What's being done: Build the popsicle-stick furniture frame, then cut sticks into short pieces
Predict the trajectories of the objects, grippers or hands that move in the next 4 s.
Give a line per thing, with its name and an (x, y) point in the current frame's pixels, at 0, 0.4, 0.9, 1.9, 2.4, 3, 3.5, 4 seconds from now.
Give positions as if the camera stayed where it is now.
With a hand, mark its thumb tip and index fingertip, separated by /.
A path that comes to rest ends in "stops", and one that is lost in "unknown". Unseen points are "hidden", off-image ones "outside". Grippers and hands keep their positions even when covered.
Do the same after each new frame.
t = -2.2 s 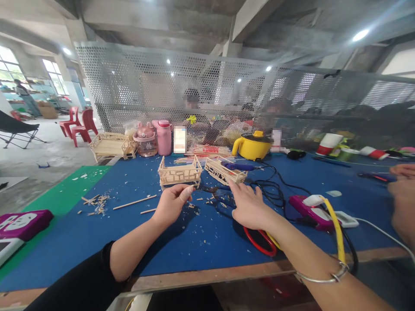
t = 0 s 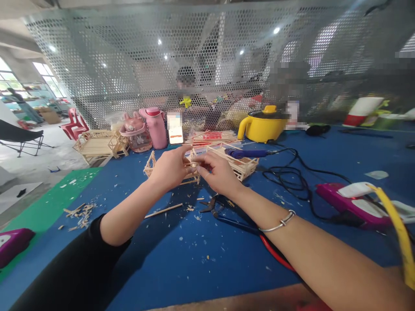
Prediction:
wooden stick furniture frame: (178, 169) (178, 170) (178, 172) (182, 179) (175, 180) stops
short wooden stick piece: (195, 163) (195, 164) (194, 165) (193, 172) (193, 177) (194, 178) (193, 177) hidden
left hand: (194, 167)/(193, 146) (194, 168)/(194, 149) (194, 168)/(195, 152) (190, 179)/(195, 160) stops
right hand: (199, 167)/(191, 161) (199, 169)/(192, 162) (199, 169)/(191, 163) (221, 181)/(213, 167) (197, 183)/(192, 173) (196, 181)/(191, 176) (196, 183)/(190, 176) (193, 182)/(186, 175)

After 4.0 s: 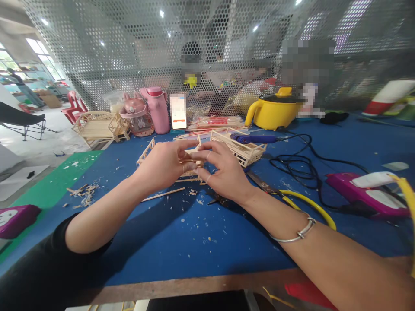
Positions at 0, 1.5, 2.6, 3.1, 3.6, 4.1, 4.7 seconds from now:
short wooden stick piece: hidden hidden hidden (196, 164) (194, 153) (193, 154) hidden
left hand: (196, 164)/(200, 143) (193, 158)/(192, 136) (192, 160)/(193, 164) (188, 149)/(196, 146) (191, 168)/(202, 140) (193, 166)/(196, 133) (191, 164)/(195, 134)
right hand: (198, 166)/(190, 158) (200, 166)/(191, 161) (185, 208)/(184, 207) (202, 168)/(196, 167) (202, 155)/(197, 152) (198, 154)/(193, 154) (197, 161)/(193, 160)

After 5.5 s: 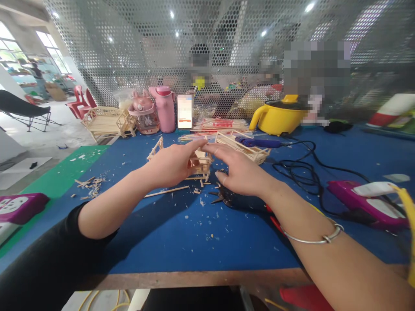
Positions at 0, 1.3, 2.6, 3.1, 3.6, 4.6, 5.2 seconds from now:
wooden stick furniture frame: (191, 164) (183, 161) (175, 158) (175, 158) (181, 163) (188, 164) (185, 164)
short wooden stick piece: hidden (202, 185) (206, 174) (204, 174) (200, 161) stops
left hand: (195, 166)/(207, 141) (191, 145)/(193, 141) (210, 181)/(204, 177) (206, 175)/(191, 158) (189, 124)/(185, 139) (203, 161)/(205, 143) (199, 126)/(203, 139)
right hand: (220, 171)/(199, 150) (208, 184)/(209, 189) (209, 165)/(205, 162) (204, 178)/(200, 175) (203, 163)/(199, 160) stops

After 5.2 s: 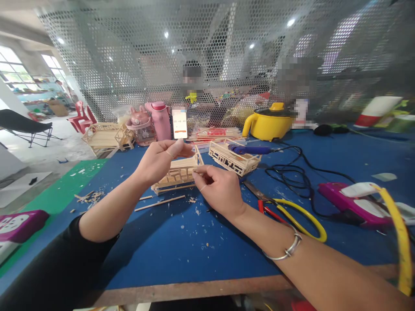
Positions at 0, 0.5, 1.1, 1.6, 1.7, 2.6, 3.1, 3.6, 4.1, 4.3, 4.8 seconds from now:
wooden stick furniture frame: (178, 175) (178, 176) (180, 176) (182, 175) (181, 176) (167, 170) (163, 177) (149, 184) (151, 186) (150, 186) (154, 185)
short wooden stick piece: (195, 170) (195, 169) (196, 169) (197, 169) hidden hidden hidden (155, 165) hidden hidden hidden
left hand: (187, 140)/(193, 151) (191, 159)/(194, 146) (195, 170)/(199, 155) (196, 169)/(199, 155) (195, 170)/(199, 156) (147, 145)/(152, 147) (152, 158)/(161, 153) (154, 162)/(165, 152) (156, 164)/(169, 155) (156, 161)/(169, 157) (157, 165)/(171, 161)
right hand: (197, 173)/(194, 171) (198, 172)/(196, 171) (198, 172)/(194, 170) (199, 171)/(201, 171) (203, 166)/(206, 169) (204, 186)/(199, 188) (219, 156)/(216, 157) (164, 161)/(160, 162) (163, 165)/(157, 161) (164, 167)/(153, 162) (171, 164)/(163, 163)

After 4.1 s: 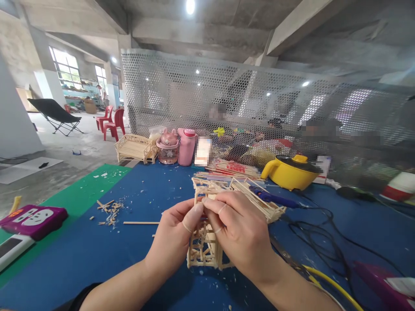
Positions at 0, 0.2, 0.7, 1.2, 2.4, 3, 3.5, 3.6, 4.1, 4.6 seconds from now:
wooden stick furniture frame: (207, 233) (208, 234) (212, 235) (211, 235) (230, 224) (233, 222) (232, 229) (230, 230) (239, 237) (245, 248)
left hand: (202, 203)/(211, 195) (202, 201)/(210, 197) (203, 204)/(211, 200) (207, 207)/(213, 204) (228, 198)/(229, 200) (240, 204)/(232, 211) (239, 219)/(240, 220) (235, 214)/(235, 217) (240, 222)/(249, 212) (278, 207)/(274, 199)
right hand: (209, 207)/(203, 200) (210, 209)/(202, 202) (217, 208)/(212, 206) (216, 206)/(211, 205) (246, 218)/(250, 194) (250, 209)/(247, 203) (243, 207)/(238, 205) (245, 207)/(239, 205) (269, 197)/(263, 193) (267, 212)/(261, 210)

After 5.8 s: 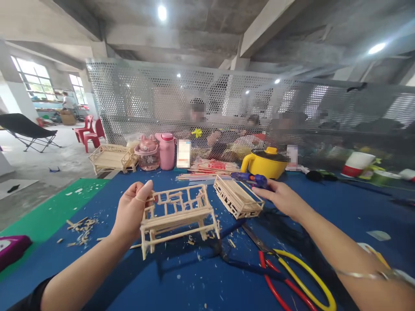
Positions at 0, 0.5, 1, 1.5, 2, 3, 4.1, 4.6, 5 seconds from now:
wooden stick furniture frame: (178, 218) (182, 236) (182, 240) (182, 240) (180, 239) (177, 238) (177, 228) (178, 229) (177, 233)
blue glue gun: (252, 180) (250, 229) (245, 229) (247, 228) (257, 229) (261, 239) (239, 192) (251, 200) (251, 200)
dark blue-handled cutting nippers: (232, 257) (232, 257) (232, 257) (232, 257) (232, 257) (232, 257) (232, 257) (228, 248) (224, 234)
left hand: (154, 181)/(141, 196) (159, 191)/(146, 209) (161, 193)/(147, 210) (162, 193)/(149, 208) (158, 191)/(144, 209) (152, 197)/(135, 217) (154, 212)/(138, 221) (150, 227)/(135, 235) (147, 237)/(136, 238)
right hand: (252, 188)/(247, 184) (257, 242)/(245, 213) (251, 241)/(240, 216) (251, 240)/(240, 215) (258, 241)/(247, 214) (260, 253)/(248, 224) (246, 195)/(240, 186) (226, 258)/(218, 225) (224, 239)/(220, 221)

